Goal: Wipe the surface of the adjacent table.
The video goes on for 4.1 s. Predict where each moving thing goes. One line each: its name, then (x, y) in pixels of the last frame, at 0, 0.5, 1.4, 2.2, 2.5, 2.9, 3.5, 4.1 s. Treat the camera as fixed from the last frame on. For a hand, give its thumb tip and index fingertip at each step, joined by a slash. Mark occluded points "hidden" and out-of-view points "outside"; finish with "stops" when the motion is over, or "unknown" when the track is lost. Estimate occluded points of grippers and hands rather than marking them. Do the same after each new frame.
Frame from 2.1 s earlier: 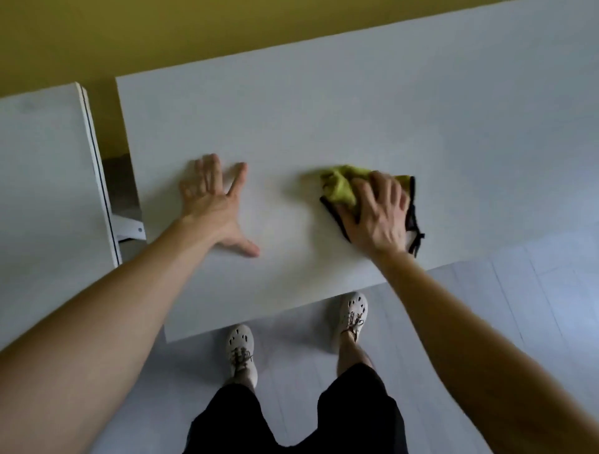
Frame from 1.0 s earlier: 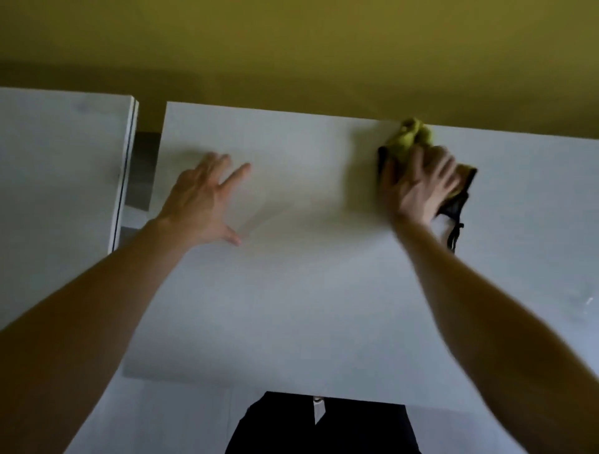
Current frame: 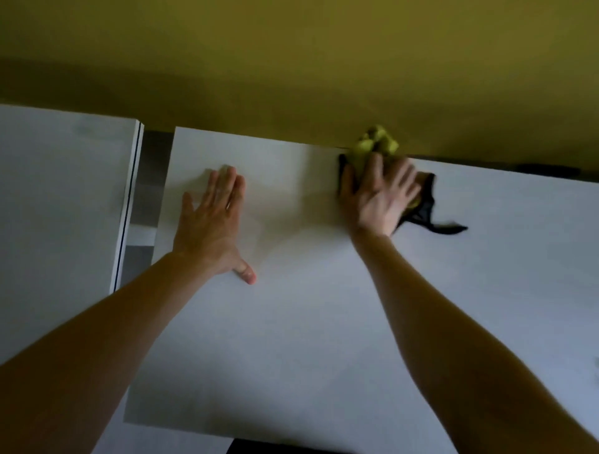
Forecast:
yellow-green cloth with black trim: (384, 180) (452, 196) (346, 205) (370, 228) (398, 240) (361, 332) (505, 257) (572, 223)
left hand: (263, 283)/(239, 170) (264, 283)/(238, 170) (263, 284)/(239, 170) (262, 280)/(238, 171) (251, 281)/(233, 242) (280, 293)/(291, 271) (372, 263)/(372, 235) (366, 263)/(354, 234)
right hand: (357, 167)/(377, 166) (431, 171)/(448, 178) (314, 193)/(315, 158) (332, 218)/(346, 188) (366, 238)/(366, 205) (335, 351)/(314, 326) (467, 259)/(466, 225) (551, 198)/(569, 181)

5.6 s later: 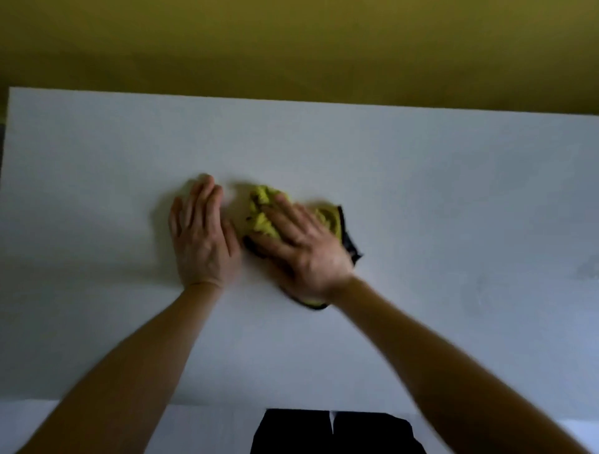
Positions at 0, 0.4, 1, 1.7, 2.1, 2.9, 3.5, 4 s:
yellow-green cloth with black trim: (299, 243) (296, 306) (285, 348) (306, 364) (395, 383) (351, 376) (453, 269) (496, 176)
left hand: (220, 213)/(215, 184) (224, 223)/(225, 198) (187, 314)/(189, 281) (198, 312)/(192, 278) (202, 311)/(203, 279) (304, 285)/(300, 251) (348, 239)/(343, 208) (347, 238)/(342, 207)
right hand: (272, 257)/(255, 222) (259, 310)/(253, 275) (256, 355)/(242, 322) (266, 351)/(290, 324) (353, 362)/(381, 339) (314, 393)/(300, 361) (419, 280)/(403, 249) (460, 174)/(468, 132)

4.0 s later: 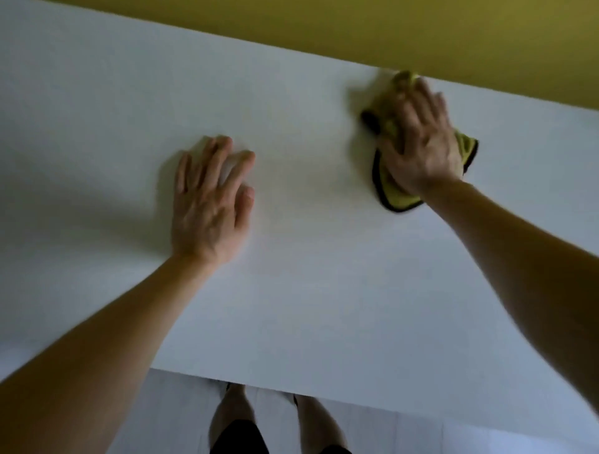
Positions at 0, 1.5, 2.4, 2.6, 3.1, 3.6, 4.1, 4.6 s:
yellow-green cloth with black trim: (416, 142) (278, 86) (305, 115) (499, 143) (568, 153) (564, 140) (489, 195) (405, 263)
left hand: (246, 183)/(245, 148) (218, 121)/(216, 91) (217, 122)/(217, 92) (269, 143)/(276, 119) (359, 190)/(357, 156) (359, 192)/(361, 156) (365, 192)/(364, 158) (357, 191)/(362, 161)
right hand: (380, 135)/(391, 91) (249, 70)/(246, 39) (274, 108)/(270, 75) (480, 118)/(506, 102) (557, 121)/(574, 103) (544, 114)/(560, 97) (463, 165)/(479, 146) (371, 251)/(377, 220)

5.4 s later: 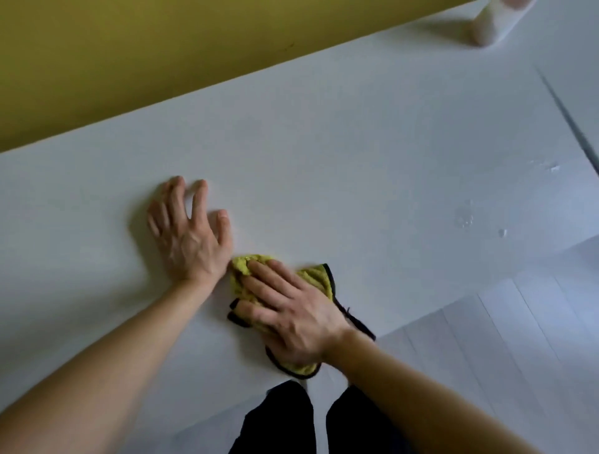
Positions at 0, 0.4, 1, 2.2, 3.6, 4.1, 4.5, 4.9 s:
yellow-green cloth with black trim: (285, 309) (297, 333) (439, 277) (424, 233) (410, 120) (431, 61) (395, 69) (503, 111)
left hand: (217, 208)/(196, 182) (217, 211)/(206, 187) (289, 243)/(286, 222) (362, 226)/(350, 205) (358, 211)/(346, 204) (341, 131)/(322, 109) (340, 129)/(320, 104) (358, 98)/(339, 95)
right hand: (261, 323)/(241, 295) (276, 345)/(255, 315) (407, 280)/(404, 244) (404, 251)/(381, 226) (397, 138)/(372, 123) (411, 58)/(414, 29) (375, 72)/(365, 45) (480, 121)/(469, 92)

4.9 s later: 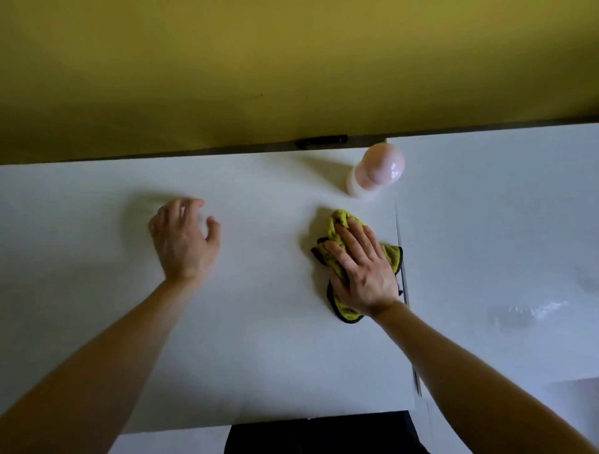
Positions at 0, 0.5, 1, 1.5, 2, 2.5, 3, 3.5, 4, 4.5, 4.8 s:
yellow-green cloth with black trim: (356, 266) (352, 264) (354, 264) (307, 256) (317, 202) (271, 194) (292, 206) (369, 186) (362, 220) (310, 321) (371, 247)
pink and white bottle: (376, 169) (370, 164) (276, 168) (168, 190) stops
left hand: (210, 216)/(201, 204) (380, 188)/(361, 150) (295, 186)/(260, 163) (243, 284)/(176, 219) (246, 297)/(182, 225) (247, 297)/(184, 225) (247, 295)/(184, 224) (248, 297)/(186, 225) (248, 297)/(184, 222) (235, 290)/(211, 259) (263, 305)/(260, 282)
right hand: (336, 265)/(333, 236) (331, 266)/(328, 236) (332, 265)/(328, 235) (279, 249)/(287, 219) (292, 191)/(309, 168) (249, 192)/(250, 165) (267, 206)/(260, 180) (344, 180)/(352, 151) (334, 217)/(348, 187) (291, 344)/(270, 314) (339, 253)/(343, 221)

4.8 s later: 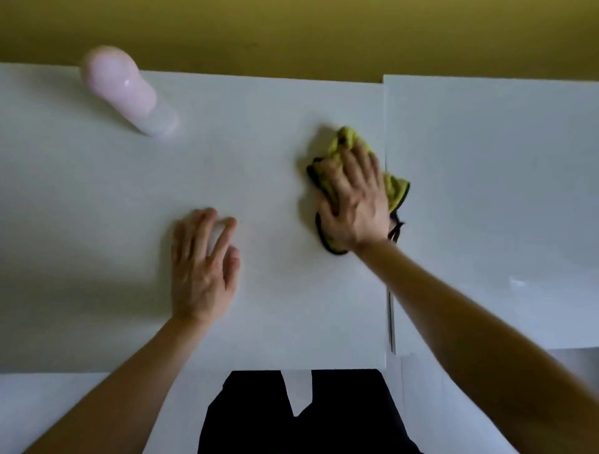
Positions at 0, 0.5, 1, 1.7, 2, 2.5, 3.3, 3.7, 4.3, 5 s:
yellow-green cloth with black trim: (356, 191) (340, 238) (332, 311) (340, 310) (338, 293) (334, 276) (337, 211) (279, 296) (344, 262) (347, 182)
long white table: (122, 215) (122, 215) (122, 215) (122, 215) (125, 202) (116, 196) (108, 197) stops
left hand: (231, 245)/(229, 219) (229, 243)/(227, 216) (229, 243)/(227, 217) (232, 241)/(228, 210) (240, 235)/(230, 203) (235, 226)/(224, 192) (213, 223)/(201, 188) (213, 223)/(204, 189) (215, 225)/(205, 191) (292, 131)/(290, 92)
right hand: (320, 196)/(327, 160) (308, 247)/(308, 211) (305, 334)/(290, 304) (312, 312)/(320, 275) (310, 290)/(320, 252) (305, 272)/(316, 235) (308, 205)/(329, 168) (252, 293)/(261, 258) (329, 239)/(369, 217) (343, 165)/(373, 137)

